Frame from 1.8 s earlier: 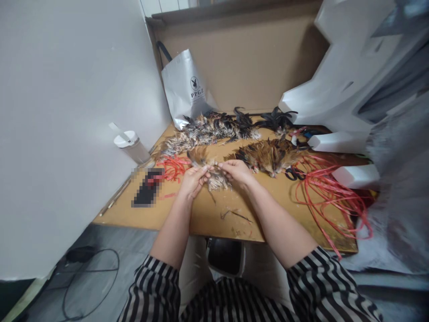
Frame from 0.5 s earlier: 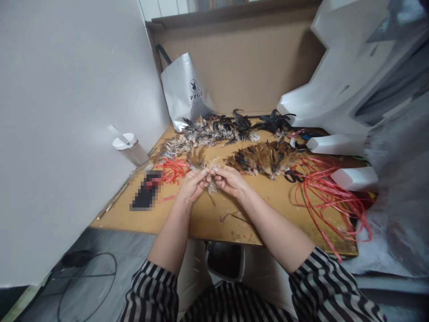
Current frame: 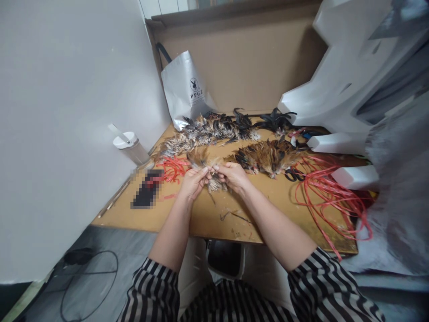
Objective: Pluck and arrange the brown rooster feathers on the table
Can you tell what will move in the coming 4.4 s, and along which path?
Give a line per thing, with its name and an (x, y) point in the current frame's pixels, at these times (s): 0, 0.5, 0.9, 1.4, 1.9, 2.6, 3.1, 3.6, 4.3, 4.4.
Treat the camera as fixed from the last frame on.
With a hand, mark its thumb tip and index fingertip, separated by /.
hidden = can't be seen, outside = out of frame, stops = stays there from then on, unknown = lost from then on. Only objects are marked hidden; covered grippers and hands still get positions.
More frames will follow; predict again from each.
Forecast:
small bunch of brown rooster feathers: (200, 160) (203, 160) (207, 164) (208, 164) (206, 161) (201, 159) (196, 159) (195, 159) (205, 168) (204, 168)
left hand: (209, 170)/(212, 170) (211, 171)/(213, 170) (215, 174)/(217, 175) (217, 176)/(219, 179) (215, 172)/(216, 177) (210, 170)/(210, 176) (208, 169)/(213, 166) (207, 168)/(212, 167) (215, 182)/(217, 187) (215, 183)/(217, 189)
right hand: (215, 167)/(215, 170) (216, 166)/(219, 170) (215, 167)/(220, 172) (215, 168)/(218, 173) (214, 168)/(216, 168) (216, 167)/(215, 166) (209, 176)/(206, 177) unknown

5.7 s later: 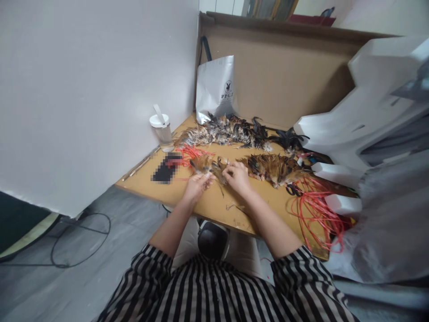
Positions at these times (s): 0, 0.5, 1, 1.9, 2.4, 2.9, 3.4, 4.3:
small bunch of brown rooster feathers: (202, 165) (209, 170) (206, 165) (213, 168) (214, 168) (169, 165) (167, 172) (195, 167)
short piece of red string: (182, 180) (182, 180) (182, 180) (182, 180) (182, 180) (182, 180) (190, 174) (206, 178)
left hand: (209, 175)/(212, 175) (212, 181)/(214, 180) (211, 178)/(213, 177) (217, 180)/(219, 182) (217, 181)/(218, 187) (183, 174)/(185, 174) (180, 180)/(181, 179) (204, 176)/(205, 177)
right hand: (225, 173)/(224, 175) (222, 170)/(222, 171) (225, 172)/(222, 175) (220, 175)/(221, 177) (218, 177)/(219, 179) (204, 178)/(203, 178) (195, 179)/(197, 180) (209, 177)/(209, 178)

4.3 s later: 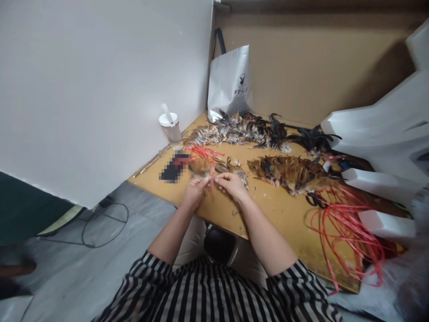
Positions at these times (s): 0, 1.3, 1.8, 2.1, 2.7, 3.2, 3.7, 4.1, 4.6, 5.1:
small bunch of brown rooster feathers: (200, 168) (200, 170) (188, 164) (195, 165) (213, 169) (211, 173) (210, 172) (215, 175) (208, 168) (218, 187)
short piece of red string: (212, 180) (209, 178) (209, 181) (209, 183) (210, 189) (209, 193) (209, 191) (213, 190) (206, 189) hidden
left hand: (210, 179)/(211, 179) (208, 180)/(210, 181) (193, 173)/(193, 177) unknown
right hand: (215, 179)/(215, 181) (216, 180)/(217, 181) (238, 168)/(238, 168) (232, 172)/(233, 173) (219, 192)/(219, 192) (218, 191)/(219, 190) (218, 188)/(217, 185) (219, 185)/(220, 182) (214, 187)/(214, 188) (217, 185)/(214, 188)

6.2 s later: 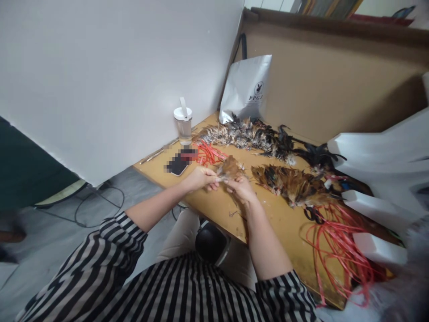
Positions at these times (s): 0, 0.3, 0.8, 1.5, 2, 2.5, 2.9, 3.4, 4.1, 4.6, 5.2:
small bunch of brown rooster feathers: (229, 169) (219, 169) (217, 186) (230, 172) (220, 170) (221, 170) (221, 168) (225, 167) stops
left hand: (223, 181)/(219, 185) (218, 178)/(216, 180) (213, 188)/(213, 192) (223, 184)/(219, 190) (217, 177)/(216, 180) (218, 179)/(215, 183) (221, 178)/(220, 181) (223, 177)/(225, 180) (220, 179)/(220, 182) stops
right hand: (225, 180)/(226, 179) (219, 183)/(219, 184) (217, 187)/(216, 190) (224, 183)/(225, 184) (220, 181)/(219, 184) (220, 180)/(219, 183) (222, 178)/(223, 178) stops

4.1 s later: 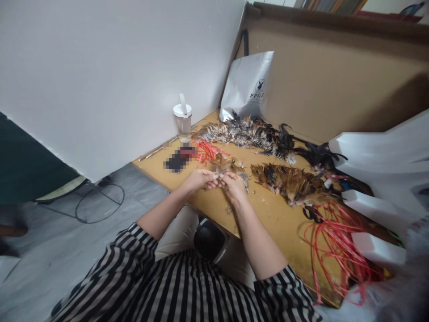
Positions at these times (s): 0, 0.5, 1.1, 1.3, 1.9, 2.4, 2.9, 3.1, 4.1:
small bunch of brown rooster feathers: (220, 166) (223, 168) (223, 168) (222, 168) (218, 167) (216, 167) (224, 195) (220, 170) (218, 173)
left hand: (219, 177)/(219, 180) (218, 178)/(220, 180) (217, 179)/(219, 179) (217, 179)/(220, 180) (214, 176)/(215, 178) (213, 173)/(211, 178) (216, 197)/(212, 201) (212, 184)/(211, 185) (212, 189)/(214, 191)
right hand: (220, 175)/(223, 177) (221, 175)/(224, 175) (221, 175)/(223, 176) (222, 176)/(223, 176) (218, 178)/(217, 178) (216, 181)/(215, 185) (218, 185)/(217, 188) (217, 184)/(218, 186) (214, 184)/(216, 186)

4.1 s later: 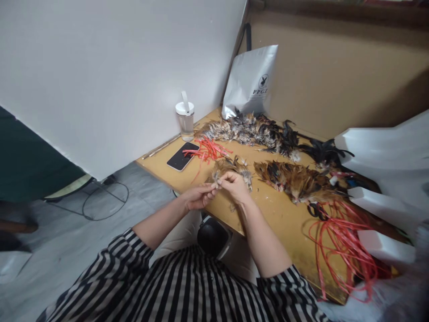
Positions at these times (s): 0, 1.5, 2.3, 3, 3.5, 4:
small bunch of brown rooster feathers: (222, 171) (213, 180) stops
left hand: (216, 187)/(218, 189) (215, 192)/(215, 191) (215, 191)/(212, 191) (211, 194)/(211, 191) (207, 192)/(211, 193) (208, 189)/(210, 190)
right hand: (218, 181)/(220, 183) (216, 191)/(217, 194) (215, 190)/(214, 192) (213, 187)/(210, 187) stops

